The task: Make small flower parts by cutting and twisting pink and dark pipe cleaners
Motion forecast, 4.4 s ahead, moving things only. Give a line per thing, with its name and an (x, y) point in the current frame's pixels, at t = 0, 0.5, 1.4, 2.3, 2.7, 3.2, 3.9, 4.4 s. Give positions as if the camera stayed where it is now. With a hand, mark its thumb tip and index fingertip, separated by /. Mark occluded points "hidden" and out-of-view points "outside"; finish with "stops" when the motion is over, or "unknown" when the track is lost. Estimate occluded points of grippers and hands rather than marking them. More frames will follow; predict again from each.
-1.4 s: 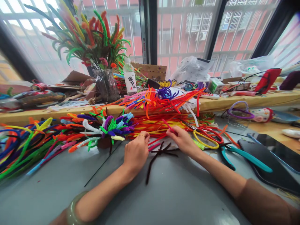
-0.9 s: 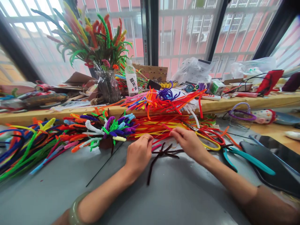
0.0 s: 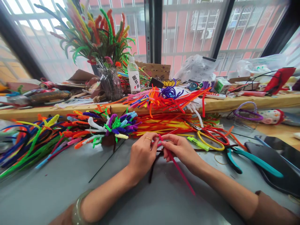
pink pipe cleaner: (177, 167) (177, 170) (175, 167) (163, 150) (161, 143) (166, 151) (167, 151) (162, 140)
thin metal rod: (157, 141) (126, 153) hidden (119, 155) (120, 154) (121, 151) hidden hidden
left hand: (157, 141)/(159, 137) (155, 142)/(160, 135) (158, 138)/(161, 140) (161, 150)/(164, 152) (159, 139)/(160, 142) (163, 152)/(165, 156) (166, 151)/(167, 155) (156, 138)/(159, 141)
right hand: (162, 142)/(158, 141) (161, 143)/(156, 138) (161, 145)/(161, 150) (168, 147)/(166, 148) (164, 147)/(161, 151) (170, 147)/(168, 149) (168, 149)/(167, 151) (169, 146)/(165, 144)

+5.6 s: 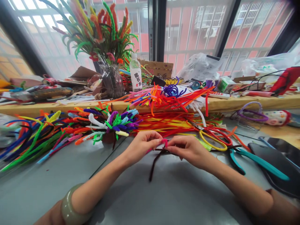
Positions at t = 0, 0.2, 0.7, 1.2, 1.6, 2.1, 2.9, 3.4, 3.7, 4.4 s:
pink pipe cleaner: (165, 142) (170, 150) (164, 140) (171, 151) (163, 139) (170, 150) (170, 150) (165, 140) (170, 151) (169, 150)
left hand: (163, 141)/(163, 144) (168, 151)/(168, 154) (158, 138)/(161, 140) (167, 154)/(168, 159) (159, 136)/(160, 141) (166, 153)/(166, 158) (167, 153)/(166, 159) (163, 139)/(162, 144) (165, 153)/(166, 158) (165, 150)/(166, 155)
right hand: (168, 148)/(166, 151) (170, 148)/(168, 150) (170, 145)/(167, 145) (173, 146)/(172, 149) (170, 144)/(166, 145) (175, 144)/(173, 147) (173, 145)/(172, 148) (171, 146)/(170, 150) (173, 145)/(171, 148) (171, 148)/(169, 149)

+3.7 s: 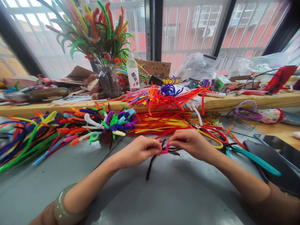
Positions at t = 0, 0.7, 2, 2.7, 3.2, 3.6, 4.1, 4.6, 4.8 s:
pink pipe cleaner: (166, 149) (165, 149) (162, 142) (162, 136) (161, 138) (166, 148) (161, 140) (166, 148) (162, 146)
left hand: (162, 151)/(162, 157) (161, 149)/(162, 154) (156, 143)/(156, 148) (158, 138)/(157, 139) (157, 138)/(158, 138) (164, 148)/(165, 151) (158, 141)/(160, 145) (164, 153)/(166, 157) (161, 148)/(162, 152)

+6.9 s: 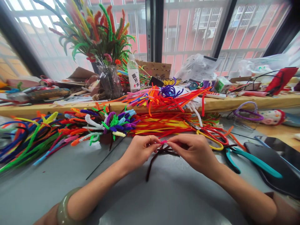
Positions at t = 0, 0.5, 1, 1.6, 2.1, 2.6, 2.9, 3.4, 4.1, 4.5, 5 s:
pink pipe cleaner: (163, 142) (164, 149) (162, 143) (167, 152) (161, 141) (164, 148) (160, 140) (163, 146) (162, 145) (165, 152) (164, 146)
left hand: (161, 144)/(162, 146) (164, 148)/(163, 152) (158, 143)/(159, 147) (163, 156)/(164, 161) (159, 141)/(159, 144) (159, 149)/(161, 154) (158, 140)/(158, 145) (162, 146)/(163, 149) (160, 143)/(159, 148) (164, 156)/(162, 162) (162, 147)/(161, 150)
right hand: (169, 143)/(166, 145) (167, 147)/(167, 153) (168, 148)/(167, 152) (170, 148)/(169, 150) (166, 148)/(166, 151) (172, 144)/(170, 145) (167, 146)/(167, 149) (166, 149)/(166, 152) (164, 150)/(166, 153) (167, 147)/(168, 150) (166, 150)/(168, 153)

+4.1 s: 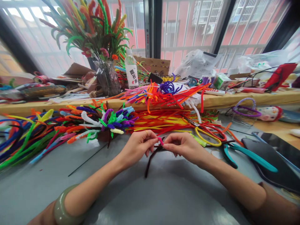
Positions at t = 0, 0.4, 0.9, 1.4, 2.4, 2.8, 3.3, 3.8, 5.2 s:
pink pipe cleaner: (160, 141) (164, 149) (162, 143) (162, 148) (160, 140) (165, 144) (161, 140) (162, 136) (162, 137)
left hand: (158, 140)/(157, 145) (162, 152)/(161, 158) (161, 143)/(160, 147) (160, 150)/(160, 156) (157, 141)/(157, 147) (162, 145)/(163, 148) (158, 141)/(158, 147) (160, 138)/(160, 143) (158, 139)/(158, 144)
right hand: (162, 146)/(165, 149) (165, 144)/(167, 147) (165, 146)/(166, 149) (166, 147)/(165, 148) (164, 143)/(165, 146) (168, 144)/(171, 149) (168, 144)/(165, 145) (164, 138)/(166, 143) (164, 139)/(163, 140)

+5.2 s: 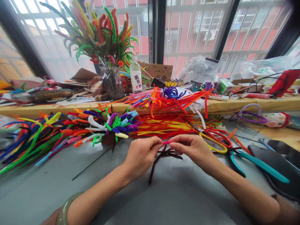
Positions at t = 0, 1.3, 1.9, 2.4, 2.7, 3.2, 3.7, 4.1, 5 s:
pink pipe cleaner: (166, 142) (171, 138) (168, 139) (175, 135) (177, 136) (213, 118) (175, 173) stops
thin metal rod: hidden (161, 141) (158, 143) (162, 140) (163, 141) (167, 136) (158, 131) (161, 129) (158, 131)
pink pipe cleaner: hidden hidden (140, 160) (140, 160) (140, 160) (140, 160) (140, 160) (144, 157) (154, 142)
left hand: (162, 144)/(163, 150) (160, 143)/(162, 142) (163, 146)/(161, 152) (165, 149)/(164, 150) (166, 146)/(164, 150) (159, 147)/(157, 150) (151, 138)/(151, 141) (149, 136)/(152, 135) (151, 137)/(151, 140)
right hand: (169, 144)/(167, 145) (179, 133)/(182, 140) (188, 126)/(175, 132) (169, 139)/(167, 142) (169, 139)/(170, 145) (199, 118)/(200, 121) (185, 141)/(187, 147) (147, 160)/(144, 157) (165, 143)/(159, 143)

